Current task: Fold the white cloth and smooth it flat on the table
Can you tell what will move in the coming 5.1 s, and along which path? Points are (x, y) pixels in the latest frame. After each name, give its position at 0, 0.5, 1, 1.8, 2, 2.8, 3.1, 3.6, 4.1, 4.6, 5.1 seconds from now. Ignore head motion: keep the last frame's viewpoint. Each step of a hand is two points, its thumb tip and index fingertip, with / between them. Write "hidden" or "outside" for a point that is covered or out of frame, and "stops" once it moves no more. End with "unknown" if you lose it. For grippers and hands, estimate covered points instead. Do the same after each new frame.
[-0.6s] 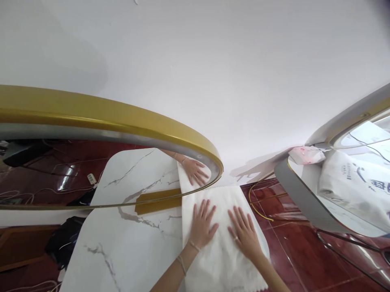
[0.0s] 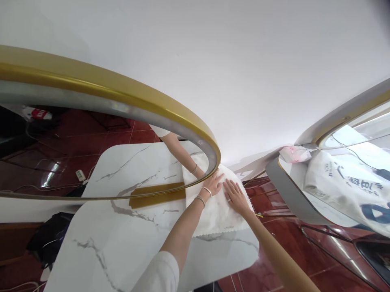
white cloth: (218, 204) (219, 234) (212, 232) (159, 256) (179, 247) (130, 260) (120, 246) (101, 251) (106, 279) (131, 265) (115, 278)
left hand: (221, 183)/(223, 174) (224, 259)/(222, 237) (212, 249)/(207, 228) (157, 233)/(152, 218) (177, 225)/(172, 208) (130, 228)/(123, 216) (123, 214)/(119, 202) (101, 220)/(94, 210) (92, 289)/(88, 272) (120, 263)/(120, 245) (103, 275)/(95, 261)
right hand: (226, 193)/(225, 182) (232, 240)/(233, 224) (218, 214)/(221, 200) (161, 221)/(160, 206) (179, 215)/(180, 201) (138, 232)/(136, 217) (125, 218)/(127, 203) (98, 239)/(99, 225) outside/(95, 279) (124, 282)/(122, 257) outside/(107, 275)

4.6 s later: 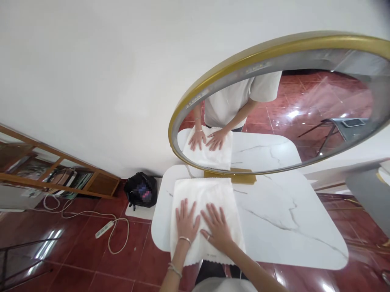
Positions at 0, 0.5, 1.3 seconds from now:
white cloth: (206, 220) (195, 224) (249, 228)
left hand: (196, 215)/(195, 202) (185, 219)/(178, 208) (221, 202)/(224, 200)
right hand: (202, 230)/(201, 211) (197, 238)/(192, 219) (244, 214)/(238, 205)

